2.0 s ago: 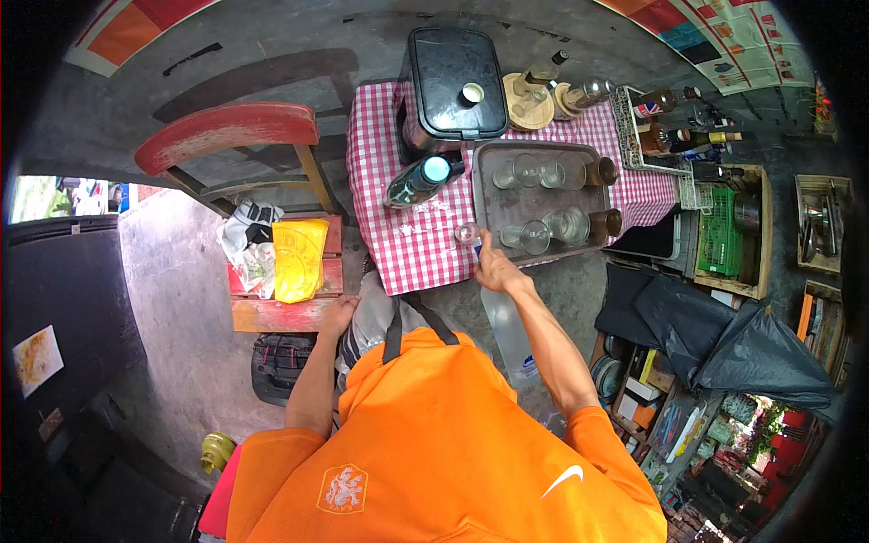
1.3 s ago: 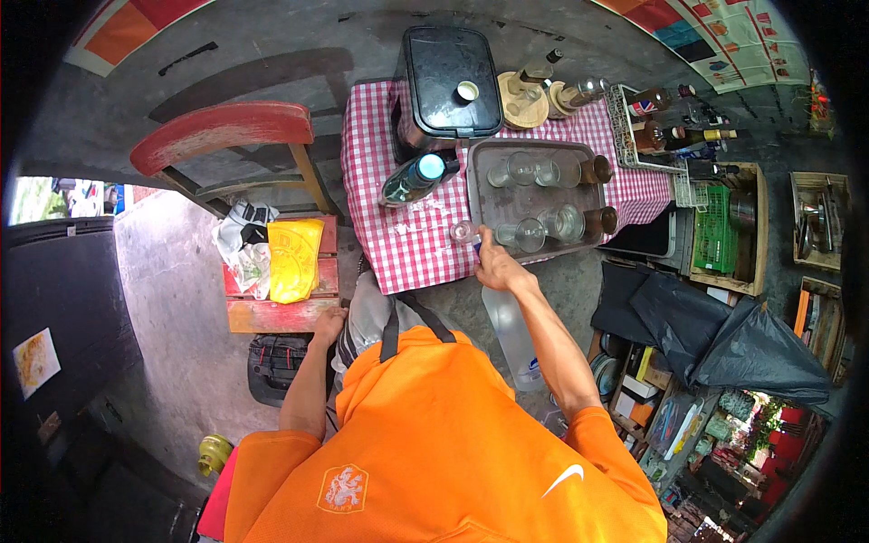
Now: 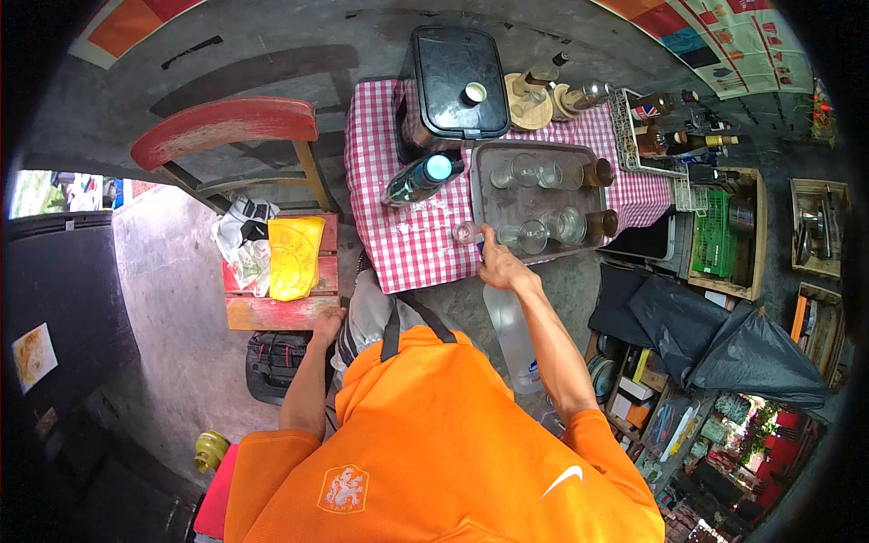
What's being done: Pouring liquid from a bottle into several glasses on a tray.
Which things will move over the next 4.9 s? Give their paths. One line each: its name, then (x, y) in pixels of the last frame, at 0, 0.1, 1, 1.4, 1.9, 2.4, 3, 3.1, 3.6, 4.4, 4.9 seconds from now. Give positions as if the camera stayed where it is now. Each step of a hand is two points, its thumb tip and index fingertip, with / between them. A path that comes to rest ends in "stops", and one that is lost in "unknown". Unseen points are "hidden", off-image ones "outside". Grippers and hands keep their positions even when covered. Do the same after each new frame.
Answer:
frosted glass bottle with blue neck: (506, 322) (506, 322) (505, 324) (502, 321) (502, 324) (508, 322) (505, 314) (499, 307) (476, 289) (434, 247) (439, 253)
left hand: (342, 309)/(341, 311) (343, 309)/(342, 311) (343, 309)/(342, 311) (343, 309)/(342, 312) (344, 308)/(343, 313) (345, 308)/(344, 311) (346, 306)/(344, 309) (344, 306)/(344, 309) (336, 315)/(336, 313) (340, 330)/(338, 329) (337, 331)/(337, 331)
right hand: (481, 265)/(488, 226) (481, 265)/(487, 226) (481, 266)/(489, 229) (476, 265)/(484, 227) (476, 270)/(485, 233) (482, 267)/(487, 228) (484, 260)/(488, 224) (484, 260)/(491, 224) (470, 261)/(496, 235) (432, 222)/(461, 219) (437, 241)/(473, 247)

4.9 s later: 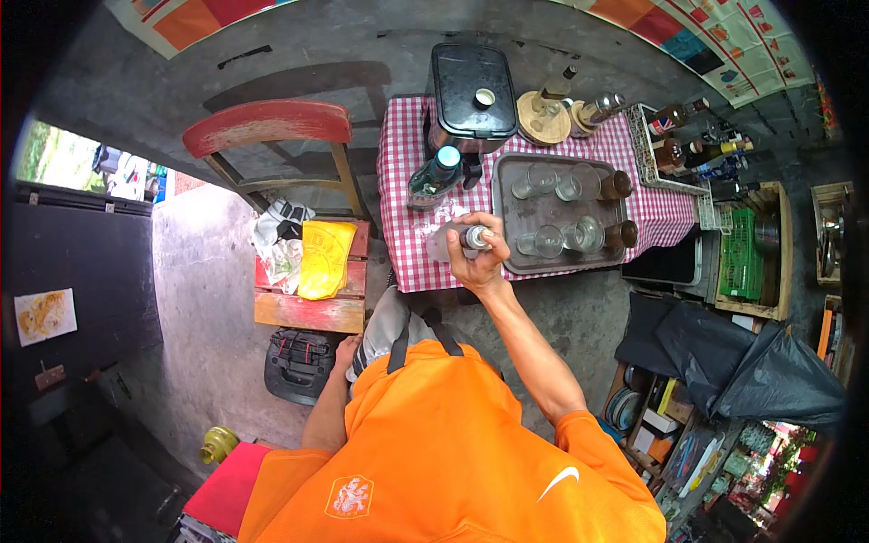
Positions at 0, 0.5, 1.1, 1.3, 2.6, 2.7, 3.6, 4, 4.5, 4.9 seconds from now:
frosted glass bottle with blue neck: (451, 240) (455, 239) (452, 230) (451, 228) (508, 333) (507, 330) (503, 324) (507, 326) stops
right hand: (451, 232)/(481, 233) (450, 239)/(484, 239) (449, 236)/(480, 239) (453, 222)/(481, 222) (496, 269)/(507, 239) (493, 266)/(503, 234) (488, 266)/(500, 235) (494, 264)/(505, 235) stops

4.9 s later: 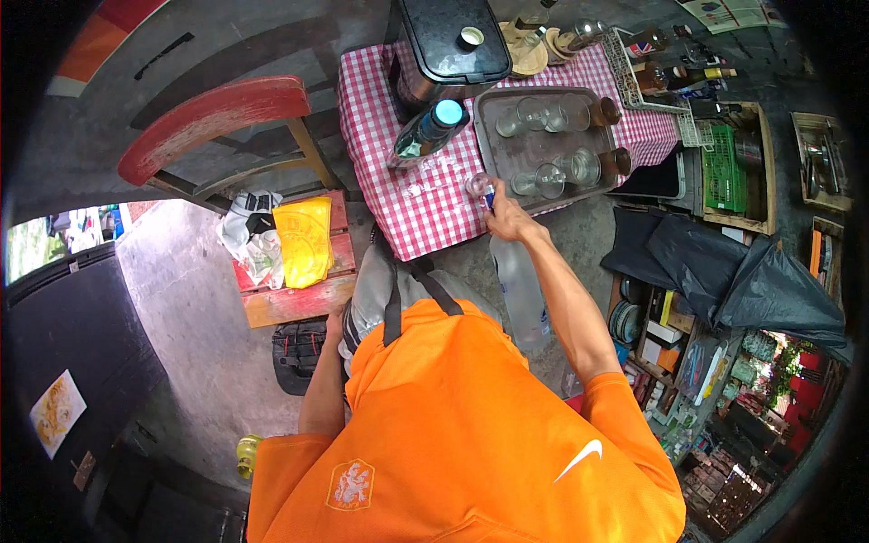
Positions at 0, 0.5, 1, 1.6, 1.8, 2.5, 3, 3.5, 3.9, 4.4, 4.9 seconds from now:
frosted glass bottle with blue neck: (516, 276) (517, 276) (518, 276) (510, 243) (527, 233) (463, 193) (454, 192) (461, 197) (470, 195) (458, 197) (453, 197)
left hand: (344, 307)/(347, 304) (345, 308)/(347, 304) (348, 306)/(350, 302) (336, 304)/(337, 305) (337, 306)/(338, 306) (355, 304)/(355, 302) (346, 289)/(348, 294) (445, 215)/(435, 181) (456, 216)/(458, 201) (437, 219)/(426, 209) (426, 219)/(415, 206)
right hand: (492, 211)/(498, 180) (489, 211)/(497, 181) (492, 210)/(500, 188) (517, 201)/(543, 175) (560, 187)/(597, 168) (480, 158)/(505, 136) (461, 183)/(485, 171) (455, 220)/(494, 174) (476, 247)/(490, 208) (457, 222)/(470, 188) (450, 205)/(461, 178)

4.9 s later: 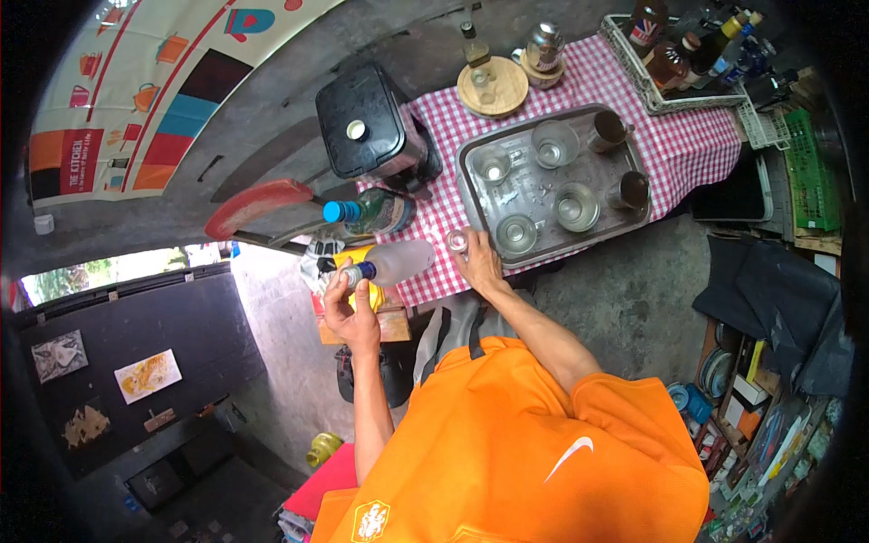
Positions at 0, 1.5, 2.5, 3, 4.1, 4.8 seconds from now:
small clear shot glass: (458, 242) (575, 150) stops
left hand: (364, 282)/(347, 275) (396, 252)/(381, 242) (393, 255)/(379, 244) stops
right hand: (456, 255)/(466, 229) (566, 164)/(586, 143) (566, 161)/(584, 140) stops

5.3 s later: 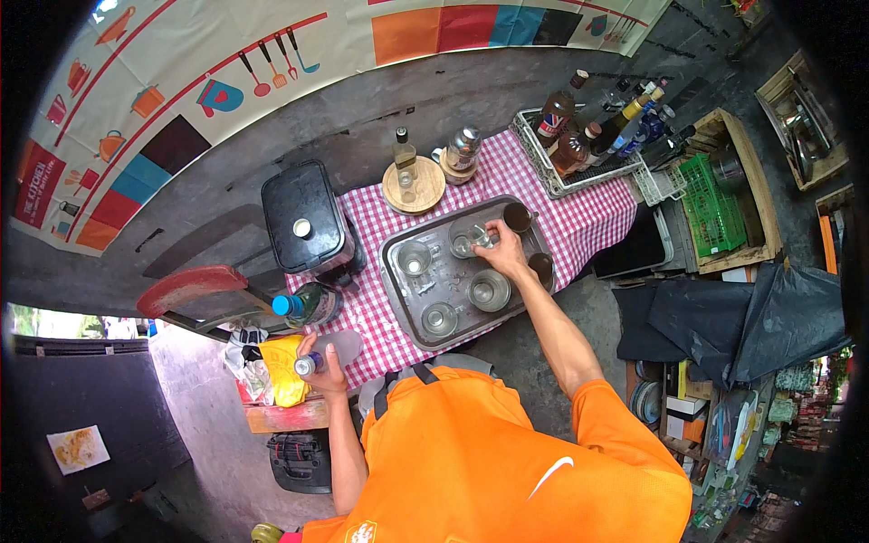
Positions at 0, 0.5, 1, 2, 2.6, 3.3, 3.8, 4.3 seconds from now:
small clear shot glass: (483, 238) (483, 237) (481, 238) (481, 234) (478, 235) (478, 230) (492, 207) (423, 348)
right hand: (475, 249)/(488, 228) (474, 248)/(488, 227) (473, 248)/(488, 227) (472, 246)/(486, 226) (471, 247)/(484, 228) (473, 243)/(483, 224) (498, 222)/(493, 193) (420, 348)/(430, 324)

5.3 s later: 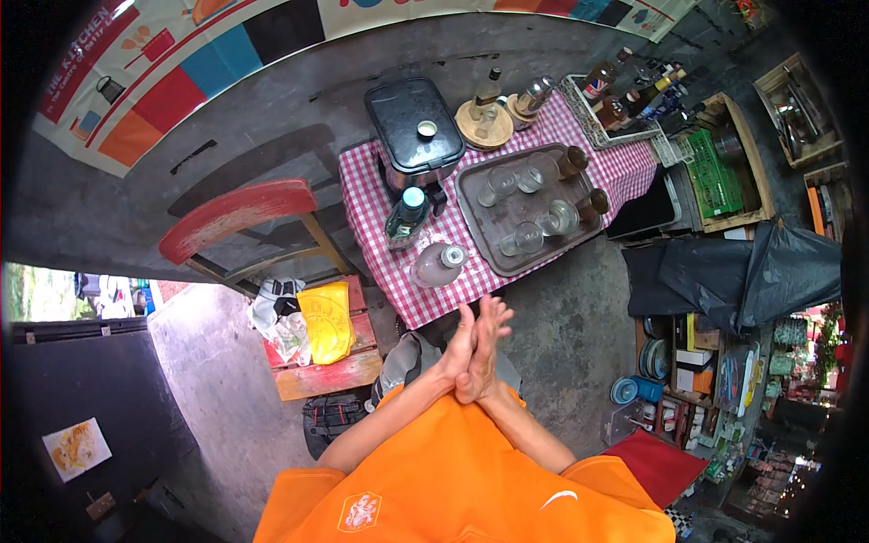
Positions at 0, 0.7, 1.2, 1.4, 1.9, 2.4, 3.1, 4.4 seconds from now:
frosted glass bottle with blue neck: (437, 265) (437, 265) (443, 260) (442, 259) (496, 288) (502, 311) stops
left hand: (453, 308)/(496, 296) (413, 371)/(409, 347) (393, 378)/(384, 359) (376, 368)/(375, 356) (374, 419)/(380, 420) (378, 404)/(382, 403) (382, 406)/(386, 402) (380, 395)/(382, 397)
right hand: (456, 373)/(482, 312) (427, 315)/(478, 259) (415, 273)/(454, 244) (418, 276)/(443, 246) (484, 316)/(497, 274) (497, 328)/(505, 303) stops

